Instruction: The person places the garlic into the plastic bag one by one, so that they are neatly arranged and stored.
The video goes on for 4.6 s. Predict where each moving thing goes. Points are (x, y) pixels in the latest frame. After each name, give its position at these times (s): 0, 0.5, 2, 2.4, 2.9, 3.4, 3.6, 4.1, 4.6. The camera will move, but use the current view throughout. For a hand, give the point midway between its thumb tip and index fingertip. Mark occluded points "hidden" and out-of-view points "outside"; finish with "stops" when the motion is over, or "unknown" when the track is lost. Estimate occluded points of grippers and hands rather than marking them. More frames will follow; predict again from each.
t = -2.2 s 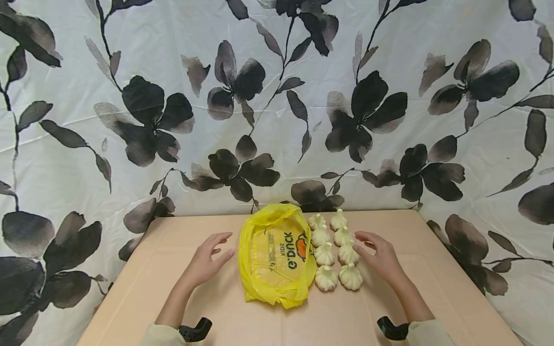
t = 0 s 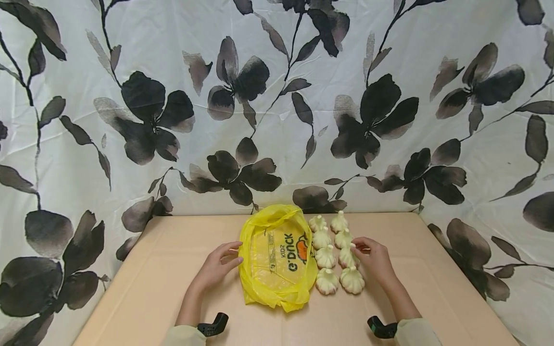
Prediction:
white garlic bulb: (348, 257) (349, 257) (344, 249) (338, 247) (332, 242) (318, 246) (312, 249) (301, 260) (293, 263)
right hand: (351, 248) (354, 247) (349, 237) (343, 235) (335, 231) (321, 236) (316, 238) (304, 248) (295, 253)

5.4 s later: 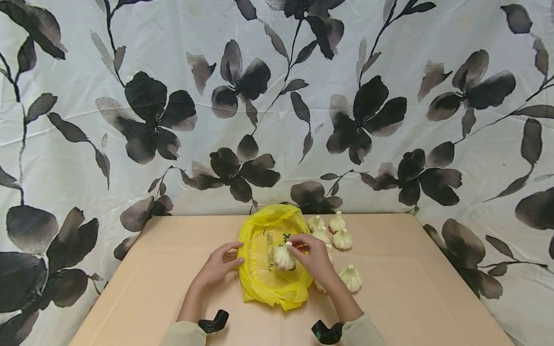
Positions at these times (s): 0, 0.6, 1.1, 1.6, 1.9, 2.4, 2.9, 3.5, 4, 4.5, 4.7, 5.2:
white garlic bulb: (285, 257) (278, 258) (277, 255) (274, 253) (270, 255) (269, 259) (266, 264) stops
right hand: (286, 247) (279, 248) (278, 245) (273, 243) (270, 244) (267, 249) (265, 255) (267, 259) (271, 258) (283, 255) (289, 254) (303, 248)

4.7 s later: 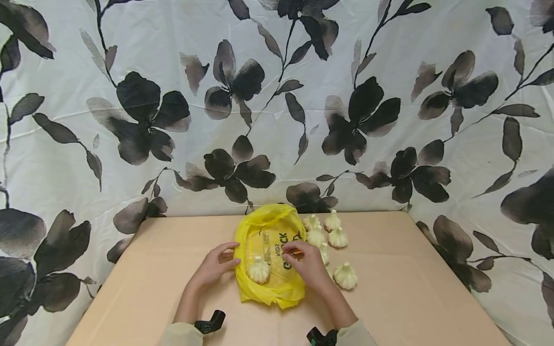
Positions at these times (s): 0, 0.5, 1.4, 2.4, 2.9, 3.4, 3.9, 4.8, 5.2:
white garlic bulb: (328, 274) (328, 274) (328, 274) (328, 274) (318, 270) (319, 271) (319, 269) (306, 256) (296, 253)
right hand: (280, 255) (295, 250) (313, 250) (320, 261) (320, 264) (319, 264) (320, 261) (307, 248) (297, 244)

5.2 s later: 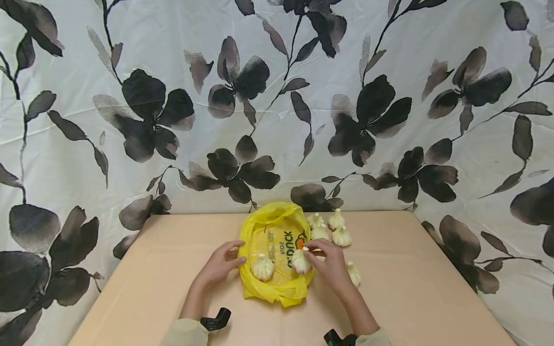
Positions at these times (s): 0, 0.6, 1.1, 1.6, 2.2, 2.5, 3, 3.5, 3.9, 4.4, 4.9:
white garlic bulb: (301, 261) (291, 269) (286, 276) (283, 281) stops
left hand: (244, 251) (242, 257) stops
right hand: (302, 251) (291, 259) (286, 268) (281, 275) (282, 275) (288, 272) (305, 270) (318, 267) (327, 268) (338, 263) (350, 266)

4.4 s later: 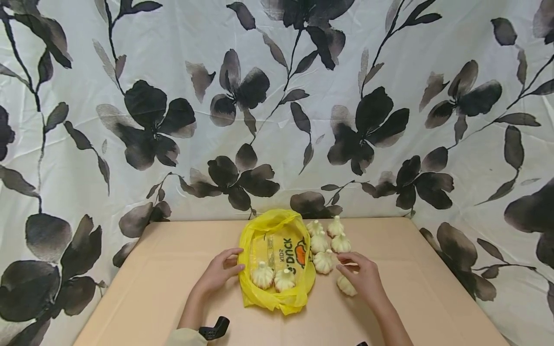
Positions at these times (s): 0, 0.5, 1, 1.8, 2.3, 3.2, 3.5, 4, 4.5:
white garlic bulb: (346, 284) (346, 284) (346, 284) (346, 286) (345, 287) (327, 279) (318, 275) (307, 275) (303, 276)
right hand: (336, 264) (347, 266) (351, 273) (348, 277) (349, 278) (333, 269) (324, 265) (312, 265) (308, 265)

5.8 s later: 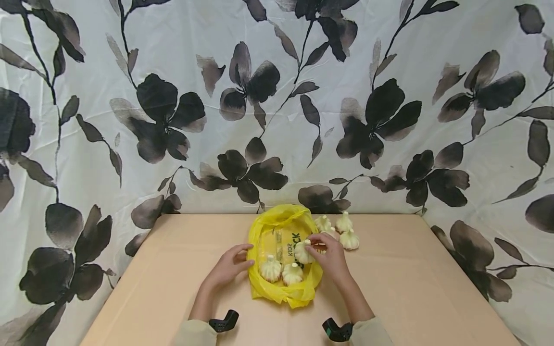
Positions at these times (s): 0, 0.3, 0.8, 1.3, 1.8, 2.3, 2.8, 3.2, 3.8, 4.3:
right hand: (304, 245) (305, 243) (302, 245) (302, 249) (302, 253) (303, 254) (305, 252) (310, 249) (317, 247) (321, 247)

